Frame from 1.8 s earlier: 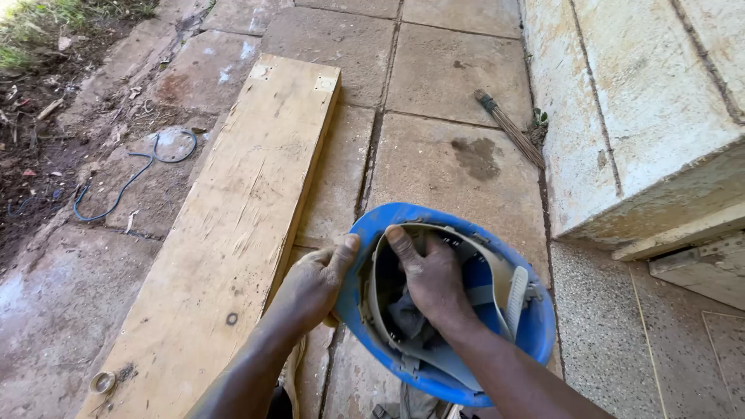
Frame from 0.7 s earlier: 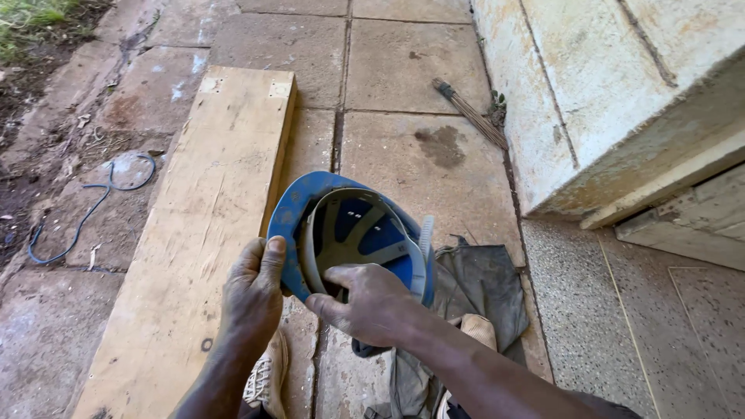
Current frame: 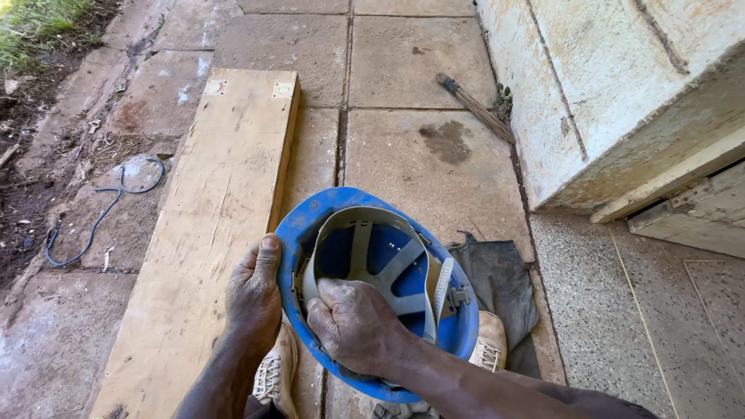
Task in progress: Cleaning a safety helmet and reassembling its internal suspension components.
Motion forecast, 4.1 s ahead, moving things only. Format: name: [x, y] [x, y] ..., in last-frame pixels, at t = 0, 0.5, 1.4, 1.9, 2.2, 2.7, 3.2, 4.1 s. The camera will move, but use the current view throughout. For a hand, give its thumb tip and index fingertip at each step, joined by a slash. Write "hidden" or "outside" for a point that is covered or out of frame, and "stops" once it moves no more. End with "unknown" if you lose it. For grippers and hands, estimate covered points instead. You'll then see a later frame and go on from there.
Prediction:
blue safety helmet with inner harness: [375, 291] [377, 297] [379, 286] [370, 314] [370, 315] [351, 288] [355, 284] [351, 278]
small dark cleaning rag: [361, 375] [359, 373] [355, 371] [355, 372] [362, 357] [360, 344] [335, 291] [330, 280]
left hand: [268, 241]/[292, 246] [271, 238]/[294, 247] [274, 238]/[300, 249] [285, 239]/[310, 260] [297, 244]/[306, 268] [300, 250]/[310, 288] [298, 253]/[310, 290] [280, 248]/[299, 283]
right hand: [309, 301]/[331, 315] [303, 301]/[325, 317] [312, 298]/[326, 279] [309, 314]/[313, 278] [315, 303]/[310, 299] [328, 276]/[337, 262] [318, 283]/[308, 249] [328, 321]/[320, 315]

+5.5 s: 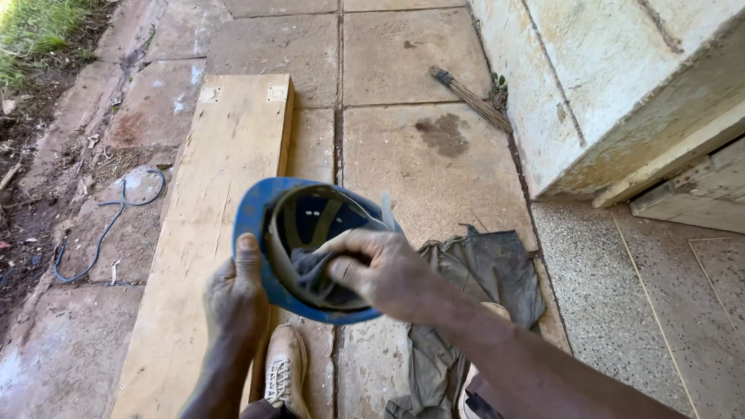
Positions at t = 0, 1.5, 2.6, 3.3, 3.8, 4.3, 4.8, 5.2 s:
blue safety helmet with inner harness: [317, 249] [331, 285] [337, 289] [358, 318] [367, 293] [371, 284] [331, 229] [320, 235]
small dark cleaning rag: [319, 275] [346, 239] [343, 253] [375, 254] [442, 174] [416, 191] [418, 163] [411, 162]
left hand: [244, 240]/[277, 253] [318, 259]/[309, 290] [321, 256]/[304, 286] [317, 261]/[316, 290] [285, 247]/[307, 270] [275, 241]/[299, 271] [222, 228]/[254, 237] [226, 236]/[251, 245]
right hand: [331, 272]/[316, 270] [346, 242]/[363, 223] [365, 257]/[355, 244] [388, 247]/[383, 246] [478, 159]/[466, 154] [422, 173]/[418, 162] [430, 187]/[428, 203] [421, 182]/[409, 203]

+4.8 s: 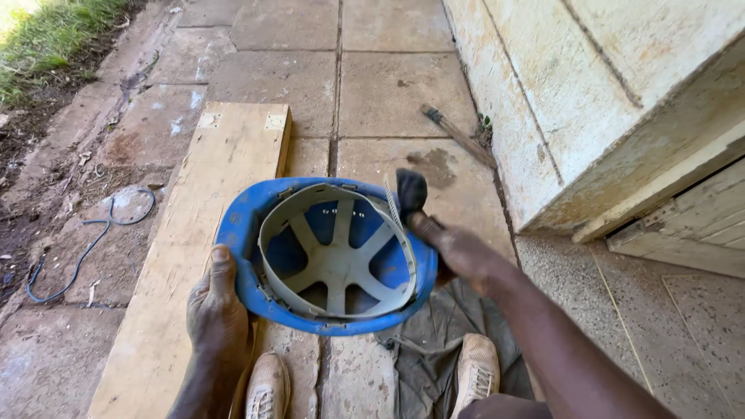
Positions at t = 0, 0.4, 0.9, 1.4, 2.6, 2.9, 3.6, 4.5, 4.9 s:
blue safety helmet with inner harness: [326, 256] [315, 262] [285, 274] [298, 289] [327, 318] [302, 293] [301, 325] [303, 333] [294, 339]
small dark cleaning rag: [411, 196] [404, 195] [360, 238] [351, 245] [374, 293] [383, 256] [385, 273] [371, 272] [376, 283]
left hand: [218, 252]/[249, 262] [221, 259]/[244, 269] [269, 261]/[281, 247] [300, 265]/[327, 270] [353, 303]/[355, 311] [338, 280]/[346, 271] [333, 277]/[343, 276] [328, 273]/[337, 287] [338, 278]/[341, 295]
right hand: [422, 218]/[419, 233] [414, 214]/[401, 232] [362, 260]/[379, 254] [353, 269]/[371, 270] [370, 286]/[360, 279] [364, 262]/[385, 255] [372, 300]/[376, 267] [365, 302]/[359, 262] [364, 300]/[357, 266]

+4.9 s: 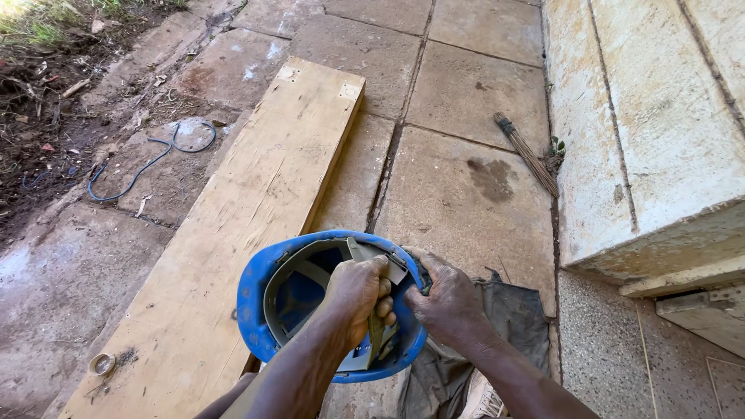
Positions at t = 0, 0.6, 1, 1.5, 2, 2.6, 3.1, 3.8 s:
blue safety helmet with inner harness: [332, 305] [336, 297] [335, 295] [332, 326] [341, 314] [354, 323] [346, 342] [356, 348]
left hand: [386, 259]/[387, 276] [403, 267]/[401, 288] [408, 267]/[409, 286] [396, 282]/[406, 294] [395, 281]/[388, 271] [393, 313]/[403, 263] [382, 322]/[390, 273] [389, 313]/[387, 289]
right hand: [407, 287]/[407, 253] [412, 278]/[409, 256] [421, 279]/[414, 267] [424, 298]/[421, 311] [415, 300]/[429, 321] [415, 312]/[426, 317] [409, 314]/[411, 319] [414, 312]/[397, 289]

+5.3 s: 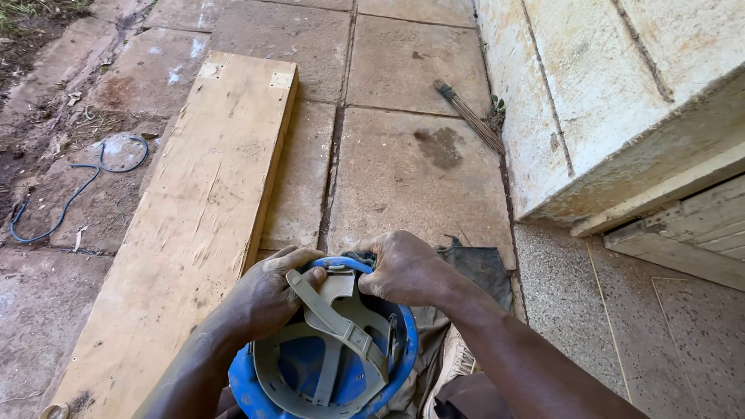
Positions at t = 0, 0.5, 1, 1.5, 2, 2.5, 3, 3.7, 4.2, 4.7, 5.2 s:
blue safety helmet with inner harness: [324, 340] [339, 311] [326, 319] [318, 315] [324, 318] [327, 311] [335, 285] [339, 311] [329, 290] [355, 292] [350, 310]
small dark cleaning rag: [361, 257] [363, 247] [372, 268] hidden hidden hidden hidden hidden hidden [349, 296] [326, 314]
left hand: [325, 270]/[324, 270] [322, 271]/[310, 271] [318, 259]/[307, 268] [315, 257]/[302, 263] [312, 247]/[299, 262] [297, 232]/[287, 243] [297, 261]/[290, 257] [305, 258]/[307, 270] [314, 258]/[312, 262] [313, 247]/[307, 262] [293, 233]/[292, 262]
right hand: [366, 288]/[351, 260] [360, 280]/[350, 247] [341, 278]/[368, 266] [320, 275]/[316, 286] [325, 265]/[315, 278] [326, 285]/[321, 290] [367, 234]/[353, 251] [283, 309]/[303, 292] [316, 297]/[312, 291] [332, 262]/[326, 271] [315, 286]/[313, 307]

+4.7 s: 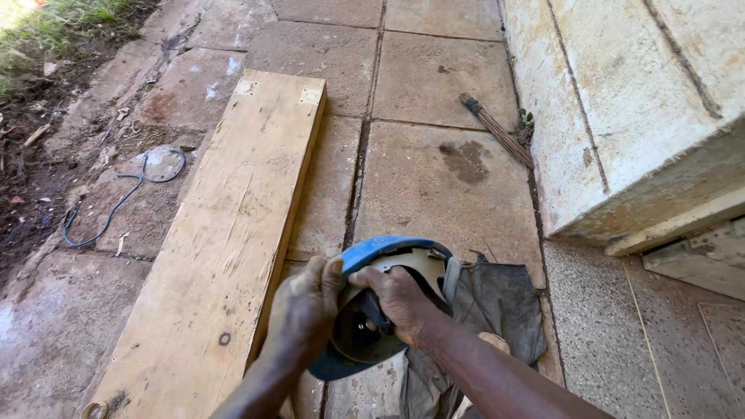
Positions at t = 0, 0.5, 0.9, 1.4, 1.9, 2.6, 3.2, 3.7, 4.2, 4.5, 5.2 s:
blue safety helmet with inner harness: [378, 305] [373, 323] [365, 326] [381, 339] [385, 348] [371, 325] [395, 346] [404, 341] [408, 341] [392, 323] [396, 309]
small dark cleaning rag: [372, 310] [350, 326] [343, 342] [334, 362] [340, 373] [344, 356] [343, 382] [345, 384] [351, 382] [341, 369] [349, 350]
left hand: [337, 261]/[331, 275] [318, 247]/[316, 275] [331, 260]/[336, 279] [328, 255]/[320, 276] [323, 250]/[315, 279] [345, 261]/[323, 288] [323, 262]/[345, 294] [321, 253]/[320, 295] [317, 248]/[315, 285] [314, 239]/[317, 263] [342, 267]/[322, 281]
right hand: [356, 275]/[350, 284] [338, 299]/[337, 319] [322, 306]/[321, 323] [328, 337]/[334, 335] [331, 341]/[340, 349] [335, 312]/[343, 342] [326, 330]/[323, 340] [332, 340]/[344, 357] [349, 359]/[348, 351] [331, 334]/[339, 342] [348, 283]/[333, 290]

